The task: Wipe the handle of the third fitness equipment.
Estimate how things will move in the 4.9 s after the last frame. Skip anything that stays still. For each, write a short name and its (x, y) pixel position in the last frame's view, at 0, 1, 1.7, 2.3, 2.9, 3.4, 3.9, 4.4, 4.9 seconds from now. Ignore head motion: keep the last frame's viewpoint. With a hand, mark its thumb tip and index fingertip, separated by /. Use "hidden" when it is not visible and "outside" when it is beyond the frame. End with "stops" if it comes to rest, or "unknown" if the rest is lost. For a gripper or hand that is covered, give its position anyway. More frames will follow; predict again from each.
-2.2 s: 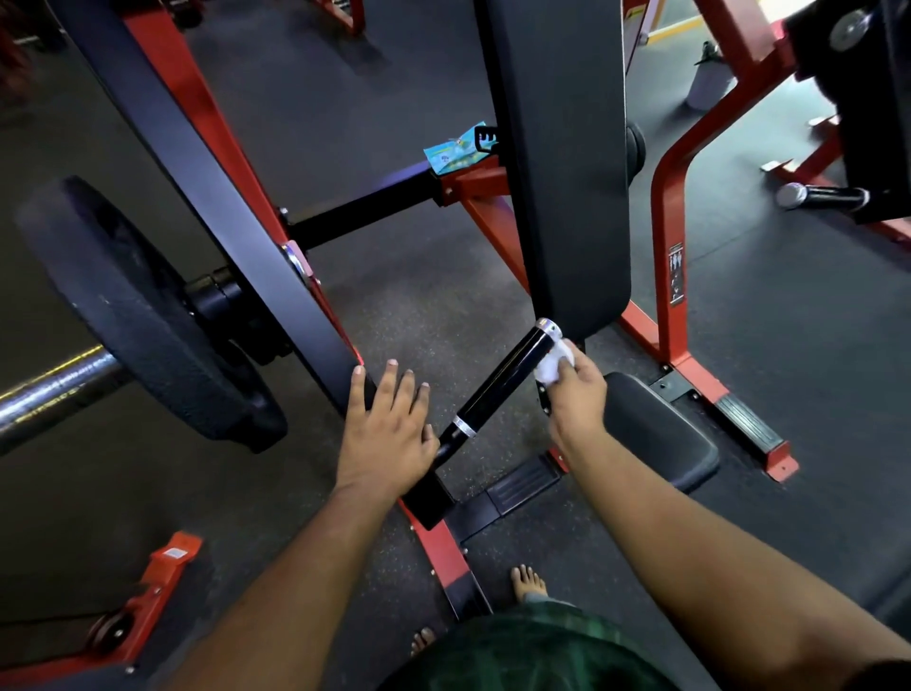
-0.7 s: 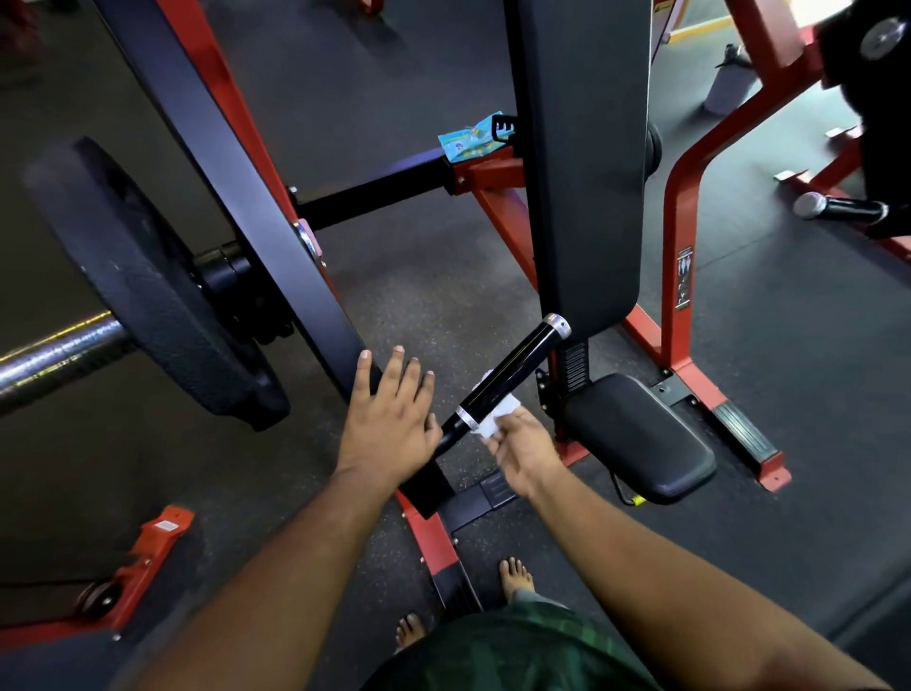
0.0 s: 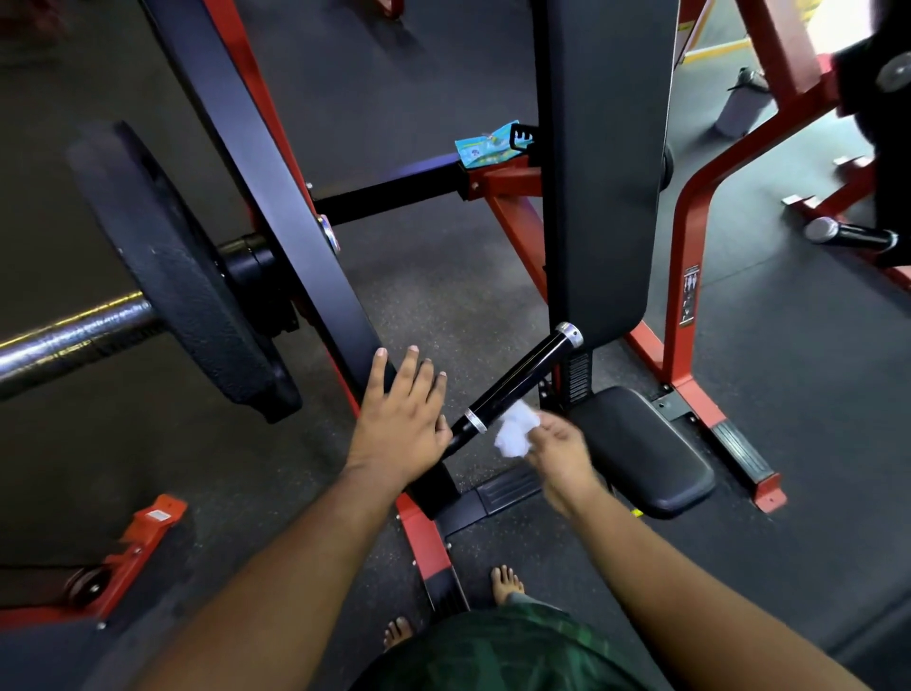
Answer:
white cleaning wipe: (515, 429) (498, 377) (491, 411) (487, 408) (490, 417) (527, 350) (541, 347) (560, 347) (550, 410)
right hand: (530, 436)/(515, 419) (510, 375)/(493, 368) (507, 460)/(475, 426) (491, 448)/(462, 426) (495, 460)/(473, 432) (540, 391)/(510, 360) (557, 376)/(526, 344) (570, 376)/(550, 341) (560, 416)/(553, 396)

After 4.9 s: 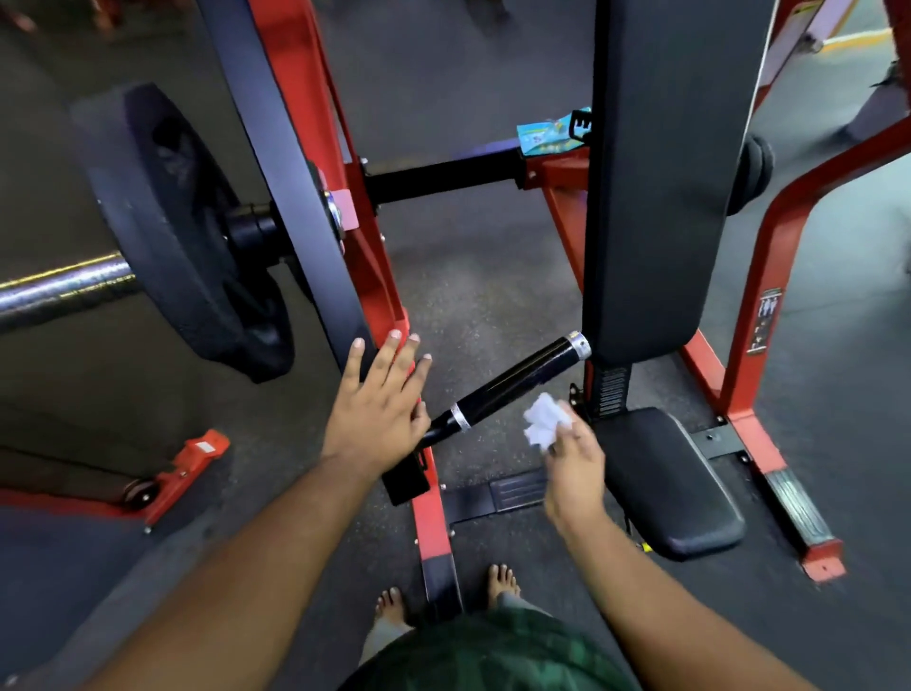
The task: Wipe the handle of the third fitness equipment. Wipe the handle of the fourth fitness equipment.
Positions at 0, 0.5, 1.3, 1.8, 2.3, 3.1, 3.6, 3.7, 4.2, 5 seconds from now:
white cleaning wipe: (545, 420) (496, 421) (323, 516) (83, 600) outside outside outside outside outside outside
left hand: (418, 399)/(420, 351) (430, 453)/(414, 395) (278, 592)/(265, 516) (31, 670)/outside outside outside outside outside outside outside
right hand: (555, 429)/(552, 406) (499, 423)/(489, 413) (334, 512)/(315, 499) (82, 588)/(72, 590) outside outside outside outside outside outside

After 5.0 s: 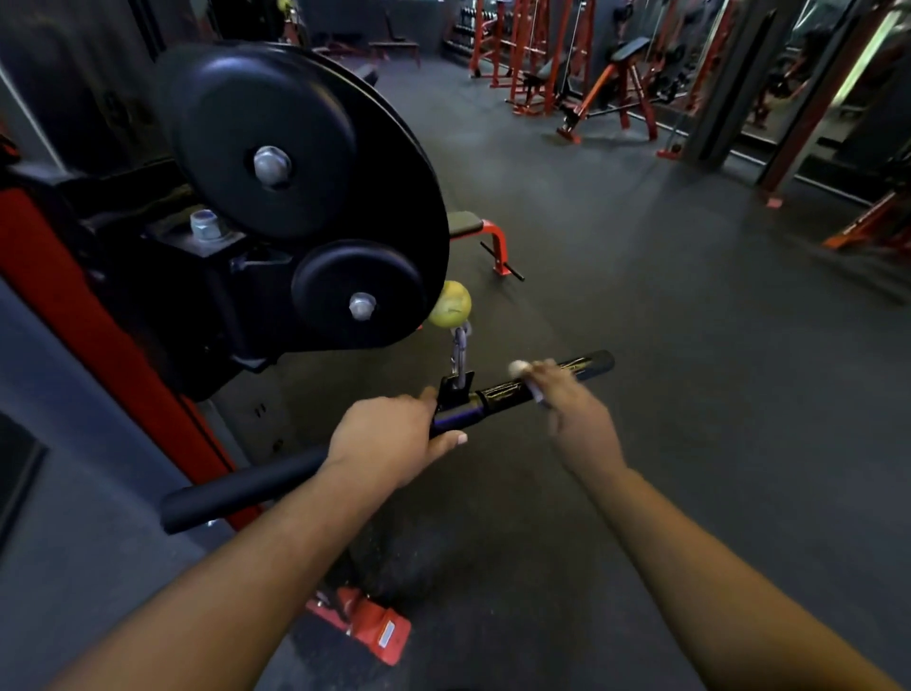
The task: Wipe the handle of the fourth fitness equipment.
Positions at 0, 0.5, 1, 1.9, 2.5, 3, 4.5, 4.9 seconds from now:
white cleaning wipe: (528, 376) (542, 368) (514, 391) (542, 353) (535, 364) (553, 356) (612, 348) (502, 415)
right hand: (548, 396)/(530, 370) (561, 394)/(543, 362) (541, 400)/(517, 366) (545, 389)/(530, 350) (539, 389)/(516, 366) (558, 391)/(541, 355) (616, 359)/(622, 337) (508, 423)/(513, 393)

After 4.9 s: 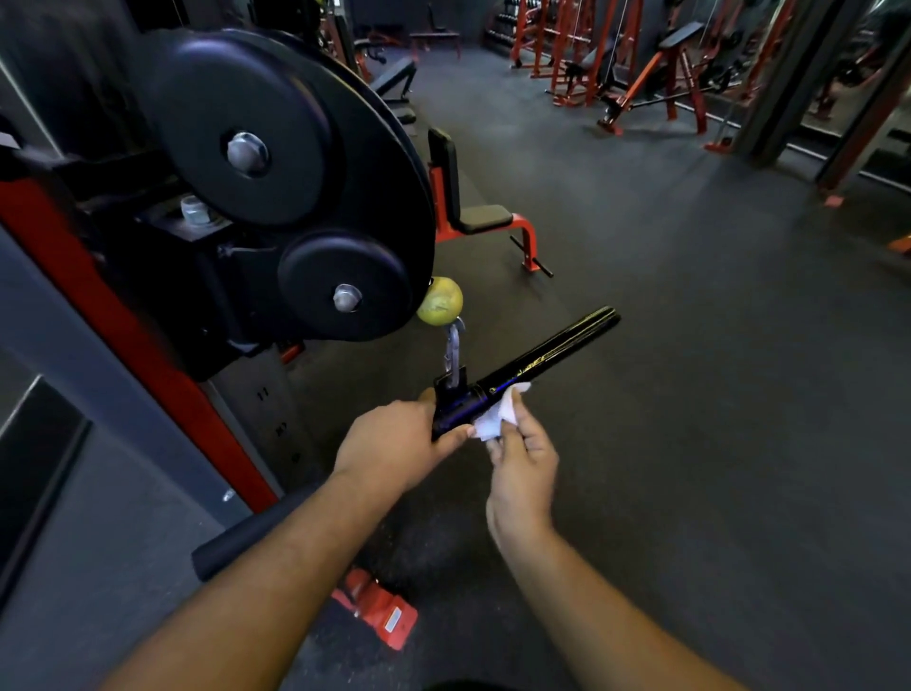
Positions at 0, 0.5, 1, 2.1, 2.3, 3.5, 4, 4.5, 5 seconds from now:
white cleaning wipe: (500, 412) (500, 411) (559, 352) (551, 365) (493, 427) (497, 385) (516, 381) (587, 344) (491, 396)
left hand: (469, 424)/(436, 396) (470, 424)/(437, 397) (474, 426)/(441, 397) (471, 428)/(435, 411) (470, 428)/(437, 400) (461, 431)/(426, 404) (464, 434)/(428, 404) (475, 431)/(439, 406) (429, 445)/(383, 386)
right hand: (506, 421)/(513, 390) (503, 416)/(498, 399) (550, 355)/(541, 333) (545, 380)/(550, 376) (493, 435)/(489, 420) (518, 416)/(487, 385) (524, 379)/(517, 383) (604, 366)/(592, 328) (507, 427)/(485, 391)

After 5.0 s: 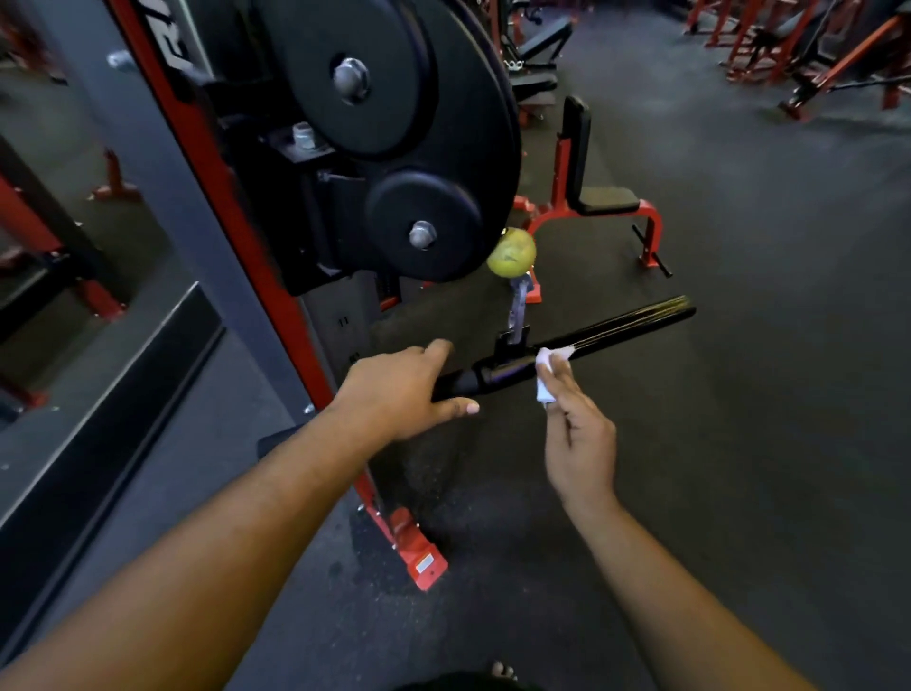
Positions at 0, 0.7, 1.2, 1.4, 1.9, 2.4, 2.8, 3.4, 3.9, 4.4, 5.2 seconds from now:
white cleaning wipe: (551, 370) (411, 421) (468, 379) (443, 399) (399, 442) (402, 461) (473, 420) (461, 403) (469, 382) (470, 388) (413, 470)
black straight cable bar: (510, 369) (497, 377) (500, 370) (501, 367) (507, 367) (503, 365) (505, 368) (496, 347) (492, 344) (500, 343) (506, 353)
left hand: (476, 401)/(447, 337) (344, 493)/(336, 457) (366, 499)/(351, 463) (376, 503)/(360, 468) (382, 509)/(367, 475) (383, 515)/(375, 481) (378, 497)/(390, 475) (382, 453)/(419, 480) (358, 443)/(424, 447) (414, 489)/(388, 467) (412, 513)/(389, 490)
right hand: (560, 406)/(545, 364) (436, 443)/(412, 413) (499, 411)/(477, 385) (447, 465)/(413, 429) (408, 507)/(367, 475) (404, 516)/(374, 481) (468, 457)/(457, 411) (464, 447)/(442, 413) (480, 406)/(459, 373) (481, 391)/(463, 375) (437, 502)/(399, 480)

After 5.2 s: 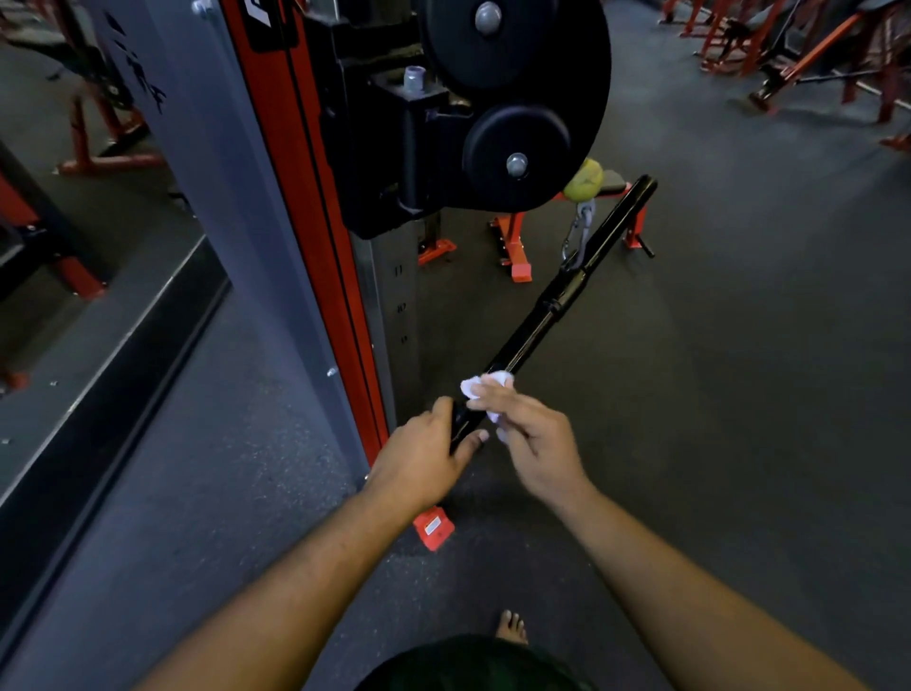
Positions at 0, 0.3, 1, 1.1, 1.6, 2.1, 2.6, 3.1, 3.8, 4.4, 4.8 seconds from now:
white cleaning wipe: (488, 389) (550, 357) (544, 330) (522, 360) (538, 299) (531, 278) (505, 320) (512, 322) (475, 368) (495, 392) (531, 317)
black straight cable bar: (565, 288) (576, 281) (562, 267) (557, 264) (554, 256) (551, 258) (564, 283) (549, 283) (536, 265) (545, 257) (546, 255)
left hand: (484, 429)/(457, 414) (501, 413)/(479, 369) (504, 394)/(483, 357) (500, 390)/(482, 356) (493, 383)/(475, 349) (464, 396)/(444, 365) (437, 403)/(414, 379) (443, 403)/(434, 363) (478, 373)/(483, 370) (489, 392)/(461, 349) (494, 394)/(464, 351)
right hand: (510, 416)/(477, 397) (564, 340)/(556, 341) (543, 332)/(541, 312) (520, 362)/(518, 337) (537, 326)/(532, 292) (529, 314)/(515, 307) (521, 326)/(510, 326) (523, 353)/(500, 335) (483, 405)/(467, 388) (498, 378)/(486, 371) (535, 319)/(532, 302)

